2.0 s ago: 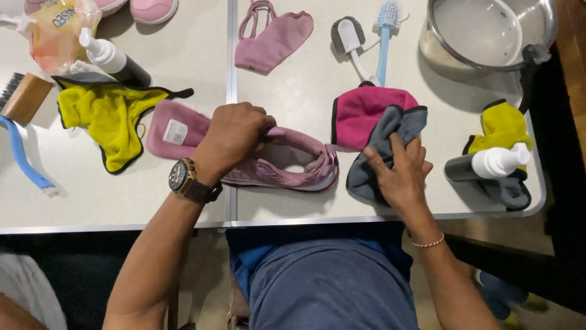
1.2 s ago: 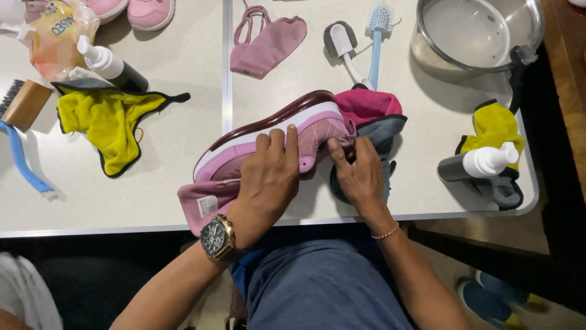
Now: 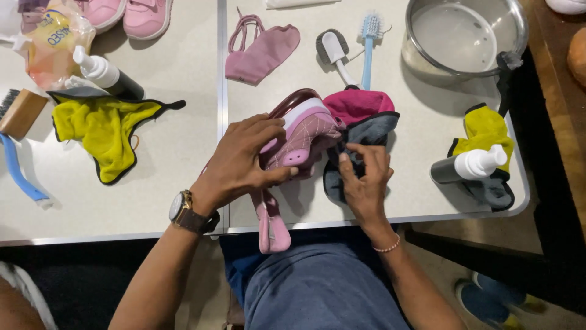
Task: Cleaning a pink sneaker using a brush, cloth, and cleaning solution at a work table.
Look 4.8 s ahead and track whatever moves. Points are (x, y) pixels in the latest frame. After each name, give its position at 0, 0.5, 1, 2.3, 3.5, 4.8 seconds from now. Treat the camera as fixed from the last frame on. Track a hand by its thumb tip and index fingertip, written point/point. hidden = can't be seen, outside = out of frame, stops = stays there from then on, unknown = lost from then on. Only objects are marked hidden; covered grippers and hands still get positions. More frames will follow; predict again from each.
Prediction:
pink sneaker: (279, 142) (286, 146) (275, 147) (263, 151) (262, 151) (270, 153)
grey and pink cloth: (362, 138) (343, 142) stops
black foam pump bottle with white top: (467, 166) (467, 166) (467, 166) (341, 174) (324, 169) (306, 192)
left hand: (296, 174)/(283, 147) (296, 183)/(286, 145) (292, 178)/(286, 130) (286, 175)/(282, 133) (285, 176)/(280, 134) (292, 181)/(285, 137)
right hand: (343, 158)/(346, 152) (282, 315)/(278, 289) (450, 239)/(507, 217) (324, 183)/(346, 144) (313, 179)/(311, 145) (294, 197)/(300, 161)

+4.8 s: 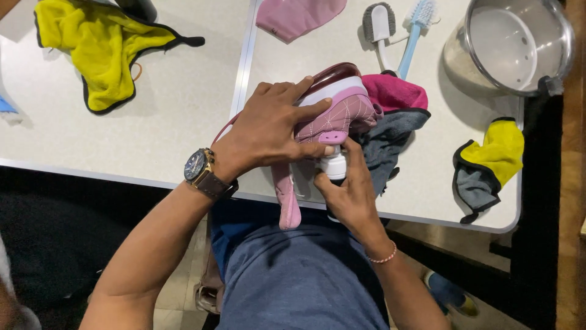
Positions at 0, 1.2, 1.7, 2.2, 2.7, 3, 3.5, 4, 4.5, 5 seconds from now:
pink sneaker: (311, 119) (317, 115) (311, 113) (310, 110) (309, 111) (308, 111) (295, 125) (288, 128) (288, 133) (285, 136)
grey and pink cloth: (389, 126) (389, 126) (389, 126) (389, 126) (389, 126) (389, 126) (389, 126) (390, 132) (358, 153) (352, 170)
black foam pump bottle with white top: (334, 170) (335, 163) (355, 143) (352, 139) (407, 156) (480, 163) (493, 162) stops
white brush with grey scrub head: (381, 41) (381, 41) (381, 41) (381, 41) (381, 41) (381, 41) (381, 41) (381, 41) (381, 41) (388, 55)
left hand: (332, 155)/(330, 106) (334, 153)/(332, 104) (333, 145)/(331, 101) (333, 140)/(329, 99) (330, 134)/(326, 89) (333, 121)/(320, 70) (310, 114)/(302, 77) (299, 111)/(295, 79) (296, 114)/(309, 92) (296, 116)/(305, 89)
right hand: (322, 173)/(337, 135) (322, 171)/(335, 141) (342, 146)/(356, 117) (338, 141)/(353, 120) (385, 149)/(432, 126) (464, 147)/(510, 152) (415, 157)/(451, 142) (392, 150)/(388, 144) (340, 165)/(339, 141) (394, 97)/(405, 88)

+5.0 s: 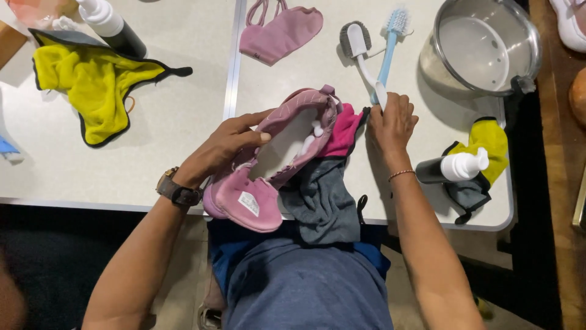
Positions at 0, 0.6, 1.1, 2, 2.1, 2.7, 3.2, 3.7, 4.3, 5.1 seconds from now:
pink sneaker: (270, 156) (266, 128) (288, 132) (298, 134) (297, 132) (303, 136) (300, 135) (294, 133) stops
white brush with grey scrub head: (365, 70) (355, 142) (369, 142) (369, 155) (366, 161) (375, 167) (370, 168) (360, 177) (366, 161) (366, 156)
left hand: (278, 137)/(286, 110) (272, 121)/(253, 81) (309, 127)/(294, 85) (312, 136)/(313, 95) (310, 141)/(318, 101) (315, 149)/(328, 107) (312, 145)/(327, 106) (310, 141)/(324, 103) (303, 139)/(320, 104) (306, 133)/(319, 97)
right hand: (376, 107)/(386, 99) (390, 175)/(396, 143) (393, 172)/(384, 141) (384, 169)/(382, 144) (396, 176)/(388, 148) (398, 192)/(395, 161) (390, 188)/(396, 164) (383, 198)/(387, 177) (407, 187)/(389, 167) (369, 172)/(393, 178)

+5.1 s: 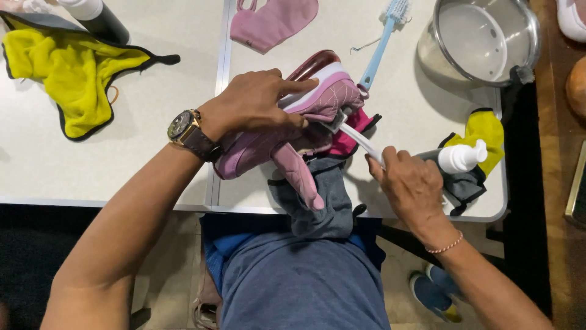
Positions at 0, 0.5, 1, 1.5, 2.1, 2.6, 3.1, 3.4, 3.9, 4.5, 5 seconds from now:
pink sneaker: (291, 119) (296, 119) (290, 123) (288, 128) (284, 128) (283, 126) (294, 131) (299, 129) (302, 130) (301, 132) (310, 135)
white brush with grey scrub head: (366, 145) (363, 138) (369, 125) (379, 120) (371, 119) (379, 120) (380, 124) (365, 144) (372, 145) (378, 142) (370, 161)
left hand: (302, 122)/(315, 84) (308, 119)/(319, 84) (301, 106)/(311, 81) (300, 109)/(308, 81) (289, 114)/(300, 86) (289, 118)/(297, 88) (298, 128)/(304, 96) (303, 129)/(310, 93) (309, 134)/(318, 99) (308, 135)/(318, 98) (311, 143)/(326, 105)
right hand: (366, 162)/(390, 168) (361, 155)/(382, 175) (367, 146)/(394, 166) (381, 135)/(424, 155) (376, 132)/(422, 146) (392, 138)/(425, 136) (383, 141)/(416, 147) (372, 154)/(393, 187) (379, 153)/(398, 187) (383, 158)/(409, 177) (376, 175)/(400, 203)

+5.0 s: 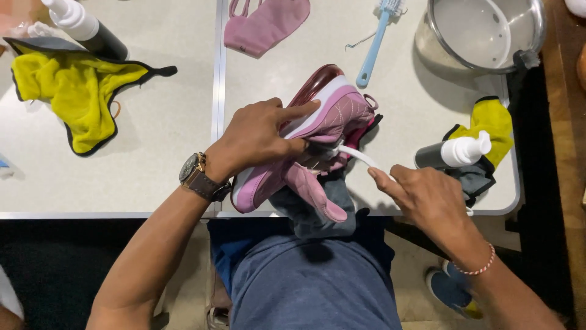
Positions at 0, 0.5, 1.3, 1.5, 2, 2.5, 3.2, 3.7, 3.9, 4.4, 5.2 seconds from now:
pink sneaker: (300, 138) (306, 131) (304, 135) (299, 133) (294, 130) (292, 129) (289, 131) (285, 125) (296, 129) (297, 126) (297, 121)
white brush with grey scrub head: (364, 159) (363, 163) (320, 161) (327, 171) (322, 178) (323, 171) (331, 165) (345, 154) (310, 163) (332, 162) (324, 160)
left hand: (302, 146)/(315, 107) (298, 151)/(323, 117) (302, 154)/(320, 122) (304, 161)/(312, 102) (293, 118)/(287, 102) (294, 117)/(287, 102) (234, 145)/(231, 115) (218, 118)/(224, 137) (232, 119)/(232, 141) (231, 111)/(232, 132) (229, 105)/(231, 126)
right hand: (370, 174)/(398, 200) (374, 171)/(405, 195) (321, 170)/(347, 203) (321, 168)/(337, 200) (320, 178)/(344, 201) (321, 172)/(334, 201) (317, 167)/(331, 194) (344, 167)/(363, 171) (315, 173)/(336, 176) (326, 166)/(344, 174) (323, 167)/(341, 170)

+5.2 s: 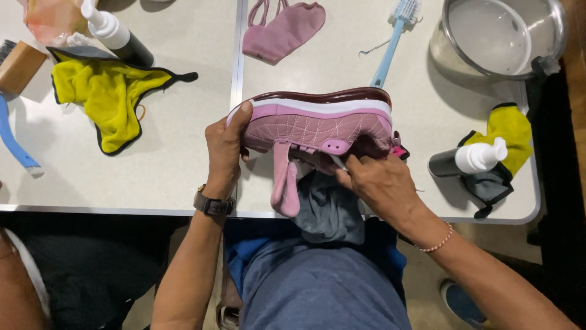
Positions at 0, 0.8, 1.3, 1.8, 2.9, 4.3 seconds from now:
pink sneaker: (313, 125) (321, 132) (326, 131) (321, 132) (317, 118) (326, 130)
white brush with grey scrub head: (339, 163) (324, 164) (331, 168) (341, 172) (364, 154) (334, 163)
left hand: (249, 109)/(250, 128) (264, 108)/(264, 129) (264, 111)/(261, 131) (258, 109)/(256, 125) (252, 104)/(253, 124) (268, 106)/(265, 124)
right hand: (338, 169)/(356, 173) (326, 172)/(346, 188) (336, 173)/(354, 192) (346, 176)/(365, 200) (358, 165)/(379, 173) (339, 165)/(347, 190)

